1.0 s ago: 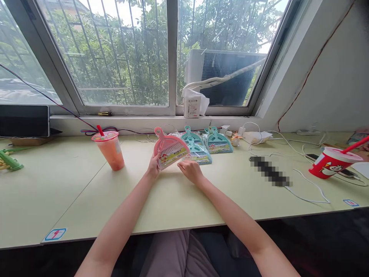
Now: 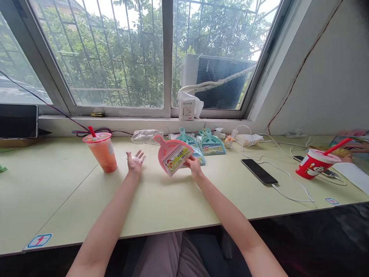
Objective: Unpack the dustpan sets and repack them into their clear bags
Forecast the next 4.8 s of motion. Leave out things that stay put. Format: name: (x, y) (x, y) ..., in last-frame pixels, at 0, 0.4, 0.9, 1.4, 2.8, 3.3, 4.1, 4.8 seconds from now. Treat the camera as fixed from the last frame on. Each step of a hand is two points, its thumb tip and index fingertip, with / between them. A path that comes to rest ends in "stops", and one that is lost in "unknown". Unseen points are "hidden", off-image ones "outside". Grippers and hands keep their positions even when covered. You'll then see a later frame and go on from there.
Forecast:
pink dustpan: (172, 154) (176, 151) (174, 154) (172, 155) (176, 171) (172, 168) (160, 174) (149, 179)
pink brush with white bristles: (174, 155) (177, 152) (175, 154) (172, 158) (185, 168) (177, 166) (194, 176) (194, 181)
colorful paper label: (178, 160) (180, 158) (177, 159) (182, 159) (233, 171) stops
clear plastic bag: (145, 138) (141, 151) (132, 153) stops
left hand: (128, 151)/(133, 149) (139, 150)/(143, 150) (153, 152)/(162, 157) (162, 152)/(165, 153) (179, 160)/(182, 159) (172, 160)/(177, 157) unknown
right hand: (183, 156)/(184, 156) (186, 156)/(187, 155) (184, 158)/(185, 157) (187, 156)/(187, 156) (194, 155)/(188, 162) (184, 156)/(184, 165) (189, 162)/(195, 170) (192, 172)/(192, 170)

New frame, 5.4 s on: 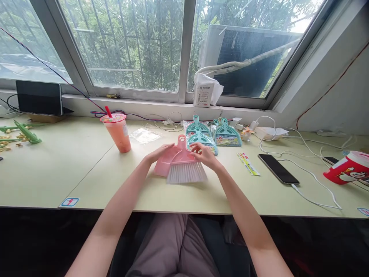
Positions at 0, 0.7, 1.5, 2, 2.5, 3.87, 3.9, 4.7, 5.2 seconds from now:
pink dustpan: (166, 162) (187, 171) (186, 170) (186, 162) (177, 142) (177, 138) (177, 138) (177, 139) (183, 137)
pink brush with white bristles: (185, 165) (187, 168) (186, 168) (186, 162) (177, 143) (178, 139) (178, 138) (179, 139) (184, 137)
colorful paper label: (248, 164) (248, 164) (248, 164) hidden hidden (184, 143) (184, 143) (184, 144) (189, 144)
left hand: (176, 147)/(178, 150) (187, 155)/(184, 156) (188, 155)/(184, 154) (183, 156)/(186, 152) (172, 145)/(171, 141) (175, 146)/(176, 136) (175, 146)/(176, 136) (175, 147)/(174, 137) (179, 147)/(176, 133)
right hand: (190, 153)/(189, 149) (187, 154)/(186, 156) (186, 153)/(185, 155) (242, 153)/(243, 150) unknown

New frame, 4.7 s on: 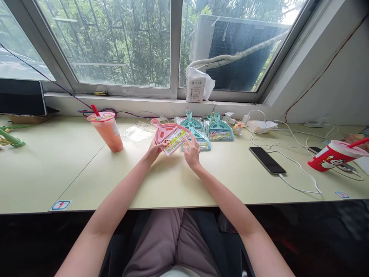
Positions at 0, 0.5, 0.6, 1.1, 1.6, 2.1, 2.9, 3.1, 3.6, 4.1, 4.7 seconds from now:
pink dustpan: (170, 135) (175, 133) (174, 134) (177, 136) (177, 138) (180, 137) (173, 140) (173, 141) (173, 141) (171, 143) (178, 134)
pink brush with white bristles: (171, 135) (176, 134) (176, 135) (178, 136) (178, 138) (180, 137) (174, 140) (174, 141) (174, 141) (172, 142) (179, 134)
colorful paper label: (175, 141) (180, 140) (180, 141) (182, 143) (181, 143) (184, 142) (179, 144) (179, 145) (180, 144) (177, 146) (182, 139)
clear plastic bag: (137, 134) (137, 134) (137, 134) (137, 134) (137, 134) (136, 135) (138, 141) (139, 137) (141, 125) (149, 124) (149, 115)
left hand: (167, 144)/(166, 134) (171, 144)/(168, 129) (172, 144)/(168, 129) (175, 147)/(173, 132) (167, 137)/(169, 133) (148, 144)/(153, 140) (153, 142)/(150, 140) (150, 145)/(151, 143) (143, 138)/(149, 128) (151, 138)/(157, 131) (141, 127)/(136, 123)
right hand: (185, 146)/(184, 136) (182, 143)/(181, 141) (182, 143)/(181, 141) (183, 145)/(182, 144) (183, 145)/(183, 143) (186, 143)/(186, 142) (182, 145)/(181, 144) (180, 146)/(180, 145) (180, 146)/(180, 144) (179, 146)/(180, 144) (183, 142)/(184, 141)

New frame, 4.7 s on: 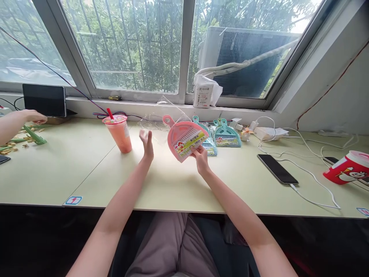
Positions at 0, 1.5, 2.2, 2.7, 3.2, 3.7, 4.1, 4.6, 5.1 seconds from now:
pink dustpan: (186, 138) (181, 143) (186, 138) (186, 140) (188, 140) (191, 142) (190, 141) (189, 140) (193, 139)
pink brush with white bristles: (186, 138) (183, 143) (187, 138) (187, 140) (189, 140) (191, 142) (190, 141) (189, 140) (194, 139)
clear plastic bag: (159, 119) (158, 125) (170, 130) (177, 134) (184, 135) (188, 137) (188, 137) (187, 135) (193, 137)
left hand: (151, 131)/(146, 127) (163, 134)/(161, 128) (170, 137)/(174, 132) (178, 146)/(180, 140) (183, 152)/(179, 135) (184, 153)/(180, 136) (182, 151)/(177, 134) (182, 151)/(179, 133) (188, 149)/(191, 142)
right hand: (190, 147)/(191, 145) (188, 149)/(189, 147) (191, 146)/(192, 145) (189, 147)/(193, 145) (193, 148)/(197, 145) (207, 144)/(212, 141) (198, 145)/(203, 144) (198, 143)/(199, 141) (201, 143)/(203, 144)

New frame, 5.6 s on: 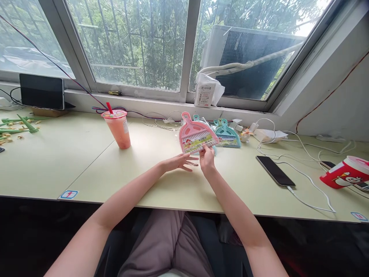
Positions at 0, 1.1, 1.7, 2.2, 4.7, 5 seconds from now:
pink dustpan: (196, 135) (178, 140) (182, 140) (184, 139) (157, 129) (159, 131)
pink brush with white bristles: (196, 135) (178, 140) (183, 141) (184, 140) (157, 129) (159, 131)
colorful paper label: (198, 142) (180, 145) (185, 146) (186, 146) (158, 134) (160, 135)
clear plastic bag: (196, 135) (178, 140) (182, 140) (184, 140) (157, 129) (159, 132)
teal dustpan and brush set: (213, 147) (213, 147) (213, 147) (213, 147) (208, 141) (205, 142)
clear plastic bag: (213, 148) (213, 148) (213, 148) (213, 148) (206, 142) (203, 143)
left hand: (190, 154)/(198, 151) (168, 143)/(172, 142) (175, 153)/(178, 147) (176, 151)/(178, 139) (152, 133)/(149, 135) (153, 134)/(147, 134)
right hand: (203, 142)/(204, 143) (194, 143)/(195, 144) (197, 141)/(197, 143) (197, 143)/(196, 141) (212, 143)/(212, 142) (214, 147)/(215, 146)

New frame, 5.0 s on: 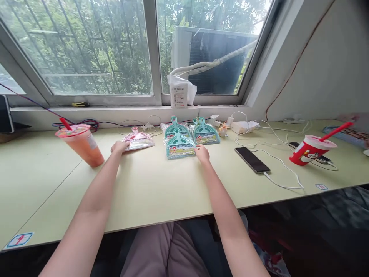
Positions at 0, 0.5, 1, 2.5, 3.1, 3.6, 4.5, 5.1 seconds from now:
teal dustpan and brush set: (180, 146) (178, 148) (177, 149) (157, 145) (152, 144) (160, 150) (156, 163) (161, 159)
clear plastic bag: (180, 147) (179, 148) (177, 149) (160, 145) (156, 144) (163, 161) (146, 174) (146, 174)
left hand: (131, 144)/(124, 146) (137, 139)/(134, 132) (143, 148)/(144, 143) (155, 149)/(157, 149) (148, 145)/(154, 145) (147, 145)/(155, 147) (148, 149)/(149, 147) (142, 148)/(140, 149)
right hand: (194, 147)/(196, 146) (195, 153)/(193, 153) (194, 153)/(192, 152) (168, 154)/(165, 153) (170, 149)/(171, 152) (172, 149)/(175, 148) (170, 156)/(169, 151) (174, 152)/(174, 148)

